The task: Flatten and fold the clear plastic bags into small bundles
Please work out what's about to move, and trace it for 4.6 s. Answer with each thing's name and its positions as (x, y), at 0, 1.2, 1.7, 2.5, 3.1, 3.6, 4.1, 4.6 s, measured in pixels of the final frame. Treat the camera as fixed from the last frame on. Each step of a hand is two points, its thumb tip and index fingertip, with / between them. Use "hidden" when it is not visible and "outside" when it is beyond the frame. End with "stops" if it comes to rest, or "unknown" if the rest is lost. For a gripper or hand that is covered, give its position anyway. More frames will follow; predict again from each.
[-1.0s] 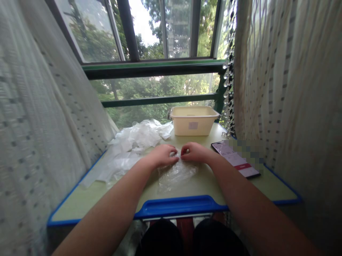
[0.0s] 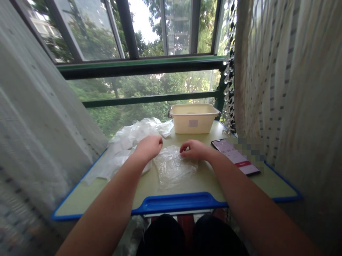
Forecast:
clear plastic bag: (174, 166) (175, 165) (176, 164) (179, 165) (181, 167) (181, 166) (183, 168) (182, 172)
left hand: (162, 145)/(162, 146) (160, 149)/(162, 149) (163, 141)/(168, 137) (171, 151)/(177, 148) (172, 154)/(175, 154) (169, 149)/(168, 145) (170, 152)/(163, 155) (164, 161)/(165, 156)
right hand: (183, 155)/(181, 153) (184, 148)/(182, 149) (185, 148)/(183, 149) (186, 148)/(183, 149) (186, 148)/(184, 149) (188, 147)/(187, 145) (190, 152)/(188, 148) (174, 157)/(171, 155)

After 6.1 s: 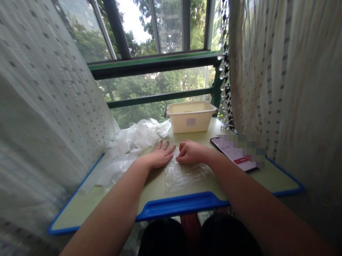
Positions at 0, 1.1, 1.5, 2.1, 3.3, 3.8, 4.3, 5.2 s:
clear plastic bag: (185, 173) (185, 167) (190, 162) (184, 151) (181, 150) (183, 150) (184, 151) (177, 155)
left hand: (174, 155)/(175, 146) (178, 151)/(176, 154) (187, 157)/(186, 152) (185, 152)/(185, 156) (183, 153)/(183, 159) (182, 154)/(182, 158) (180, 156)/(180, 159) (169, 148)/(166, 148)
right hand: (178, 160)/(178, 161) (192, 153)/(193, 151) (197, 148)/(206, 153) (188, 155)/(191, 147) (192, 149)/(187, 148) (194, 146)/(191, 145) (200, 151)/(194, 148) (194, 152)/(190, 152)

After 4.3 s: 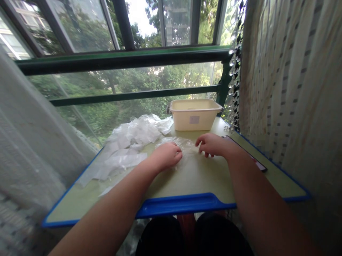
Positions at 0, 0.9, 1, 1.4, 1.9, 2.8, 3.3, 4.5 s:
clear plastic bag: (185, 149) (178, 153) (182, 153) (182, 152) (182, 148) (179, 146) (177, 145) (174, 149)
left hand: (181, 154)/(181, 158) (170, 145)/(167, 145) (179, 159)/(174, 155) (176, 171)/(176, 160) (169, 149)/(175, 148) (172, 149)/(171, 151) (171, 144)/(170, 144) (161, 154)/(163, 152)
right hand: (202, 150)/(195, 147) (196, 151)/(191, 150) (197, 155)/(192, 154) (198, 157)/(194, 158) (195, 158)/(191, 152) (189, 145)/(189, 147) (187, 142)/(188, 144) (186, 149)/(179, 141)

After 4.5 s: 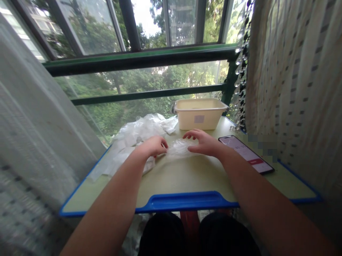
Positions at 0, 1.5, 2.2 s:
clear plastic bag: (179, 148) (183, 163) (183, 158)
right hand: (191, 148)/(184, 140) (179, 146)/(179, 145) (187, 147)/(185, 148)

